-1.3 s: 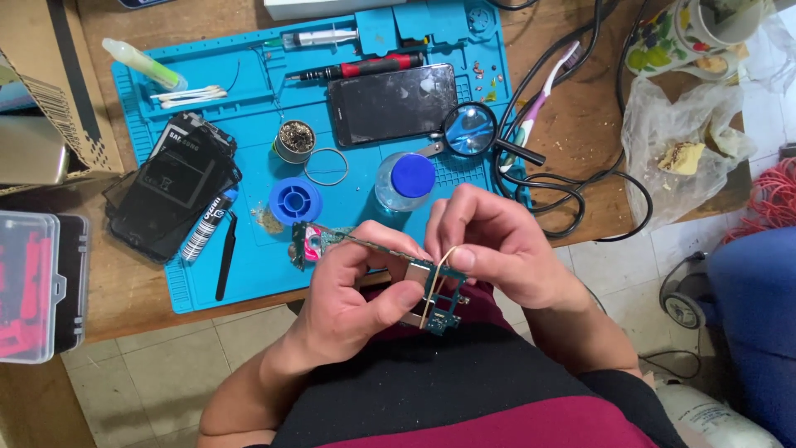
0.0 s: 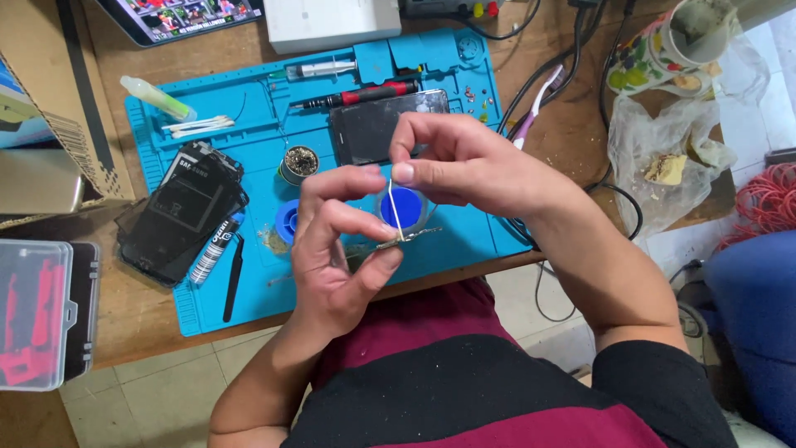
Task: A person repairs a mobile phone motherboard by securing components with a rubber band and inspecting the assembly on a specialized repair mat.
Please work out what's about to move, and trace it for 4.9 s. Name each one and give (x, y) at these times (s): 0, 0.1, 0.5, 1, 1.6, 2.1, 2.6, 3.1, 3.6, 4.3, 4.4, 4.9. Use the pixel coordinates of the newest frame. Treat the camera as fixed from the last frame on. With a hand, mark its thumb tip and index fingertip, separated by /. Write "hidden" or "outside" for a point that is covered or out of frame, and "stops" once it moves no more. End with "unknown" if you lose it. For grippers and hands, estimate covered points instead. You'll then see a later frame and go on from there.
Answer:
phone motherboard: (396, 241) (399, 230) (399, 236) (392, 234) (403, 228) (409, 216) (422, 212) (417, 220) (410, 219) (395, 235) (385, 224) (399, 233)
pale rubber band: (394, 207) (388, 203) (381, 210) (380, 190) (423, 216) (413, 216) (423, 212) (427, 220) (416, 218) (394, 230) (380, 219) (387, 218)
left hand: (394, 246)/(386, 233) (389, 235)/(380, 226) (382, 231)/(375, 231) (381, 240)/(369, 235) (391, 216)/(374, 223) (385, 208)/(366, 216) (403, 192)/(383, 196) (417, 184)/(400, 190) (404, 185)/(389, 191) (383, 217)/(376, 211) (370, 212)/(365, 205) (389, 229)/(374, 216)
right hand: (397, 175)/(404, 173) (396, 174)/(407, 175) (392, 181)/(418, 186) (380, 162)/(403, 168) (438, 217)/(436, 209) (451, 221)/(436, 221) (449, 217)/(445, 223) (456, 213)/(446, 235) (443, 245)/(454, 210) (419, 233)/(416, 235) (408, 242)/(417, 241) (446, 236)/(442, 244)

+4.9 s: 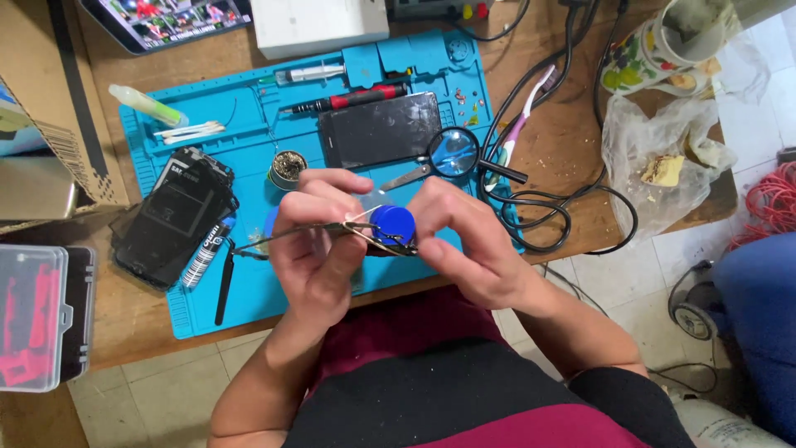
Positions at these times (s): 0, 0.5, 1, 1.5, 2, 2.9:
phone motherboard: (377, 241) (377, 237) (364, 264) (297, 197) (249, 227) (279, 200)
pale rubber band: (364, 227) (393, 211) (356, 247) (329, 228) (283, 209) (259, 201)
left hand: (364, 239)/(352, 224) (364, 240)/(373, 227) (329, 276)/(331, 248) (254, 178)/(255, 154) (150, 213)/(180, 199) (126, 232)/(174, 204)
right hand: (424, 244)/(422, 252) (438, 213)/(461, 177) (391, 238)/(386, 225) (401, 303)/(421, 309) (371, 219)/(359, 208) (322, 215)/(371, 224)

